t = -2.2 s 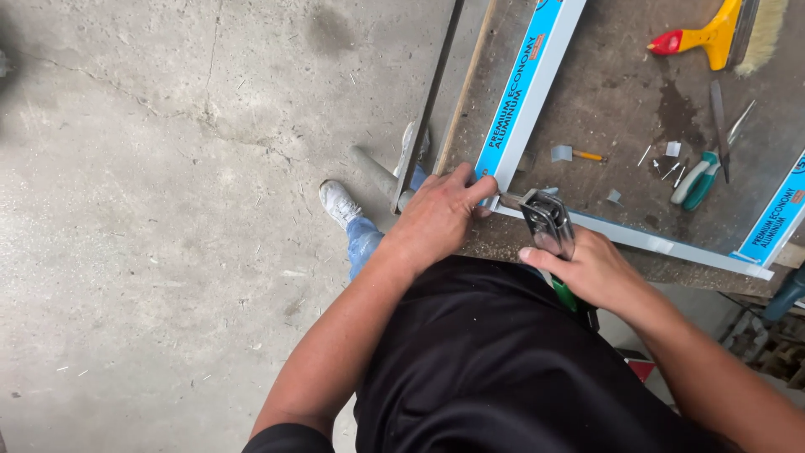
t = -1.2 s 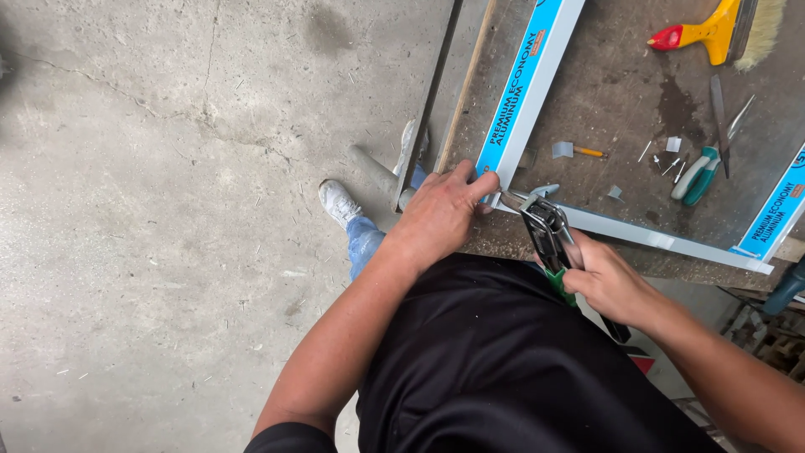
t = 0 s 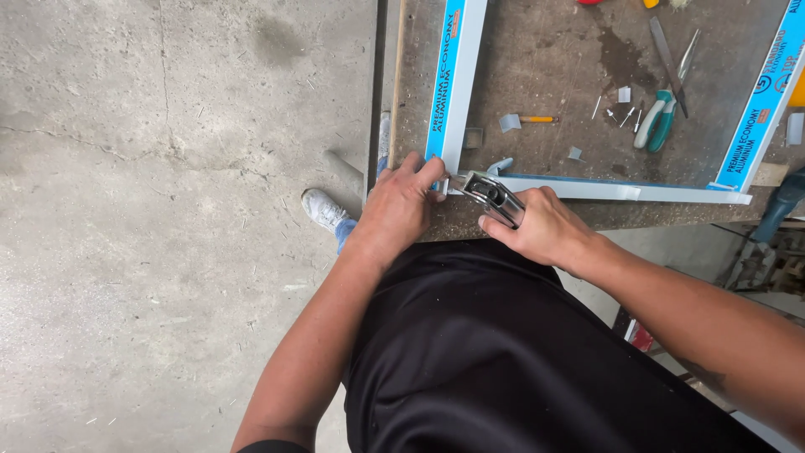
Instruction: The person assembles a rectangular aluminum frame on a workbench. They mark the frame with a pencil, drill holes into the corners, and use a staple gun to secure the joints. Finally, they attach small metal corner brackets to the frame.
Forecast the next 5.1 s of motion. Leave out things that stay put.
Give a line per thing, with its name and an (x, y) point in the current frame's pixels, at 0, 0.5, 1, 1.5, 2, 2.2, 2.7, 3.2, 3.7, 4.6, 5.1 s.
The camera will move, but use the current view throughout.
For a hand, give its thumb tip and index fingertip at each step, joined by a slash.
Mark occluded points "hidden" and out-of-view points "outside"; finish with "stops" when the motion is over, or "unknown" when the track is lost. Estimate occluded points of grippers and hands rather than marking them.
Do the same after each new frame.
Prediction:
hand rivet gun with green and black handles: (519, 223) (521, 230) (537, 236) (524, 238) (522, 232) (524, 229) (522, 226) (529, 229) (597, 74) (591, 83) (591, 83)
left hand: (443, 191)/(440, 181) (443, 193)/(441, 184) (430, 196)/(437, 183) (439, 192)/(438, 184) (440, 193)/(440, 184) (440, 192)/(439, 183) (440, 192)/(439, 182) (439, 191)/(440, 182) (377, 219)/(380, 182) (315, 276)/(308, 250) (299, 285)/(292, 262)
right hand: (485, 224)/(522, 235) (490, 253)/(531, 232) (540, 269)/(522, 247) (518, 265)/(498, 236) (483, 233)/(519, 244) (487, 230)/(520, 244) (487, 226)/(525, 239) (492, 226)/(526, 243) (577, 95)/(602, 76) (554, 143)/(555, 120) (480, 154)/(491, 131)

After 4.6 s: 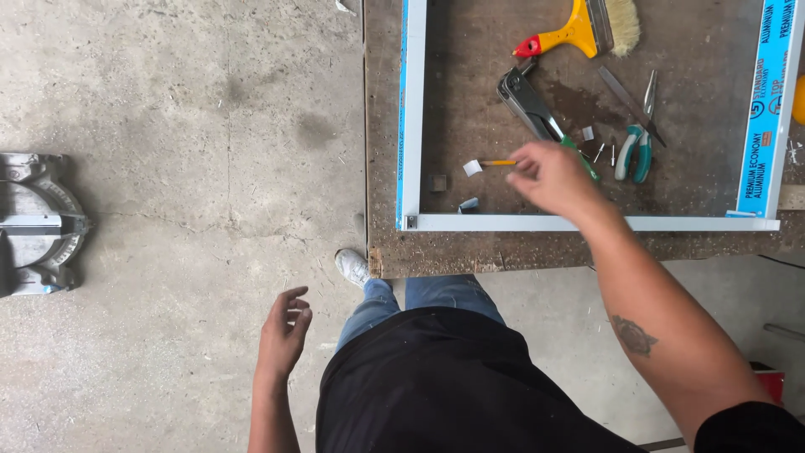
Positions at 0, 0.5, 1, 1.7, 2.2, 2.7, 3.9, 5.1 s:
small square aluminum tube offcut: (438, 182) (445, 184) (420, 224) stops
left hand: (309, 311)/(306, 289) (297, 320)/(294, 301) (303, 337)/(298, 320) (301, 336)/(296, 320) (307, 340)/(302, 323) (302, 339)/(297, 322) stops
right hand: (515, 182)/(511, 162) (441, 196)/(445, 175) (413, 235)/(411, 212) (417, 231)/(414, 213) stops

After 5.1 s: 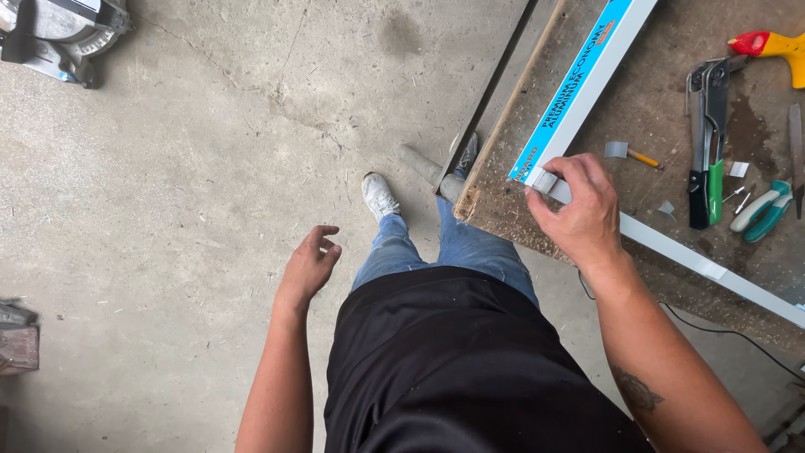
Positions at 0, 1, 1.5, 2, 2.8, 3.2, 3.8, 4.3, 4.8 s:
small square aluminum tube offcut: (542, 181) (543, 181) (543, 180) (542, 180) (723, 141) (735, 141) (541, 184) stops
left hand: (339, 250)/(337, 232) (339, 249)/(337, 231) (339, 252)/(337, 233) (337, 251)/(335, 232) (520, 203)/(512, 157) (534, 188)/(519, 170) (488, 218)/(479, 178) (498, 195)/(498, 153) (494, 201)/(495, 161)
right hand: (529, 190)/(546, 169) (529, 187)/(547, 169) (529, 189)/(548, 170) (528, 189)/(548, 170) (710, 143)/(739, 139) (718, 148)/(749, 138) (529, 198)/(549, 174) stops

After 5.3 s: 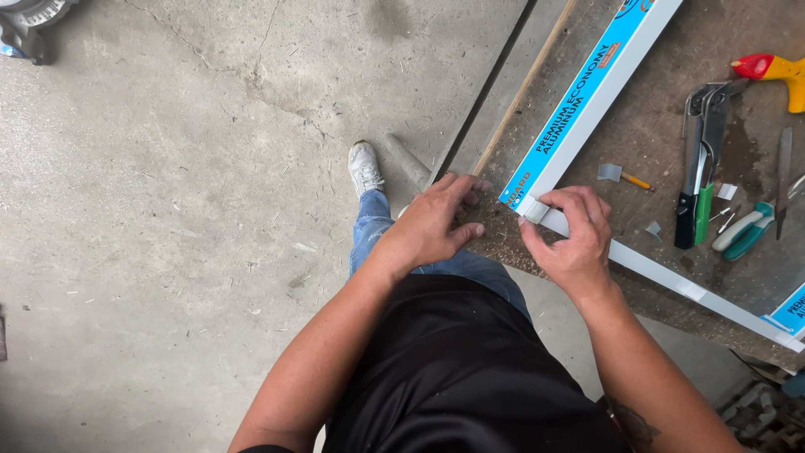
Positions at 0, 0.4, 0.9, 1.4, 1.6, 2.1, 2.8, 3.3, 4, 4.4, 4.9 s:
small square aluminum tube offcut: (533, 210) (533, 211) (533, 210) (526, 211) (524, 210) (522, 210) (513, 209) (604, 177) (527, 198) stops
left hand: (481, 230)/(485, 190) (486, 234)/(488, 191) (484, 233)/(486, 191) (495, 244)/(489, 196) (528, 231)/(508, 199) (519, 221)/(510, 197) (513, 230)/(512, 195) (528, 232)/(510, 192) (522, 217)/(507, 181) stops
right hand: (520, 218)/(543, 200) (520, 218)/(542, 200) (518, 217)/(543, 200) (517, 218)/(540, 201) (517, 221)/(539, 200) (522, 214)/(535, 200) (521, 222)/(535, 200) (598, 189)/(627, 175) (516, 216)/(510, 201) (513, 217)/(518, 204) (512, 217)/(517, 204)

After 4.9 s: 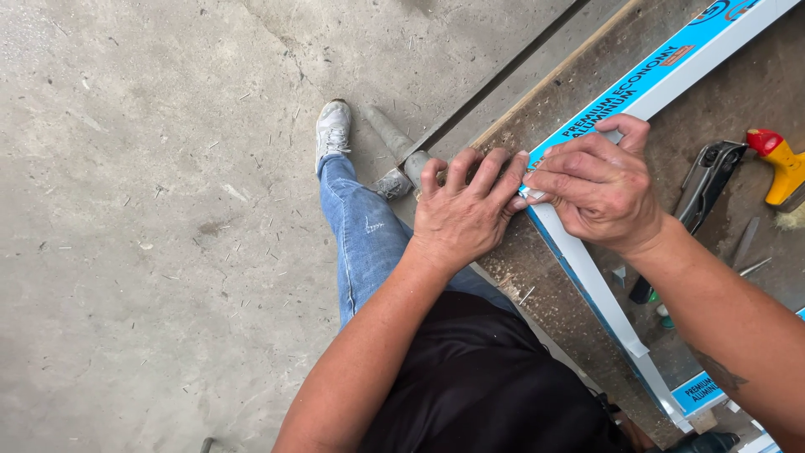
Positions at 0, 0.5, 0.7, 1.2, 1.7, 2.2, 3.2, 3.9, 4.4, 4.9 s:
small square aluminum tube offcut: (533, 193) (584, 213) (584, 213) (584, 213) (614, 233) (597, 253) (553, 201) stops
left hand: (525, 197)/(524, 158) (529, 200)/(528, 155) (515, 200)/(539, 160) (497, 216)/(535, 159) (619, 192)/(623, 165) (601, 267)/(625, 216) (404, 145)/(411, 134) (400, 162)/(409, 146) stops
right hand: (526, 194)/(531, 185) (625, 189)/(657, 155) (589, 214)/(625, 168) (605, 229)/(619, 182) (608, 248)/(625, 239) (572, 264)/(604, 231) (531, 208)/(562, 184) stops

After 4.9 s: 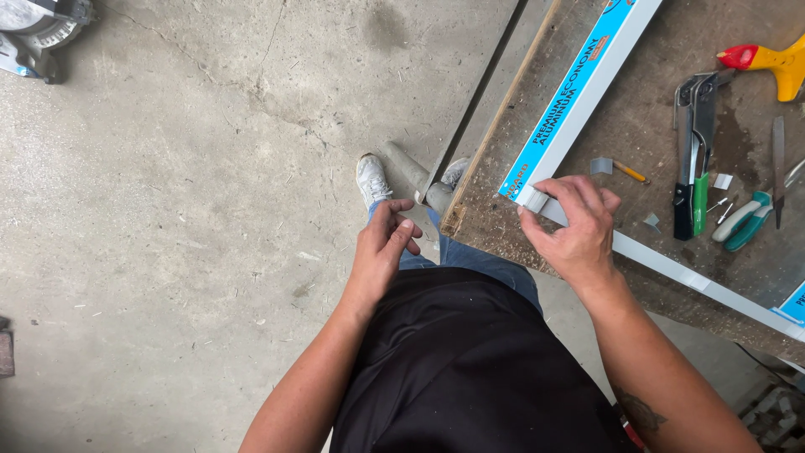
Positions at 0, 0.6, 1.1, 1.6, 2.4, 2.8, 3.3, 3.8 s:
small square aluminum tube offcut: (533, 200) (533, 199) (533, 200) (533, 198) (531, 200) (530, 200) (539, 202) (698, 182)
left hand: (407, 222)/(411, 204) (409, 222)/(412, 205) (406, 222)/(410, 207) (404, 221)/(407, 205) (401, 219)/(405, 203) (402, 219)/(406, 204) (399, 244)/(412, 227) (501, 215)/(511, 188)
right hand: (520, 208)/(536, 188) (515, 205)/(535, 188) (519, 206)/(535, 187) (520, 207)/(536, 187) (516, 209)/(533, 191) (514, 208)/(533, 190) (527, 216)/(539, 190) (682, 186)/(702, 180)

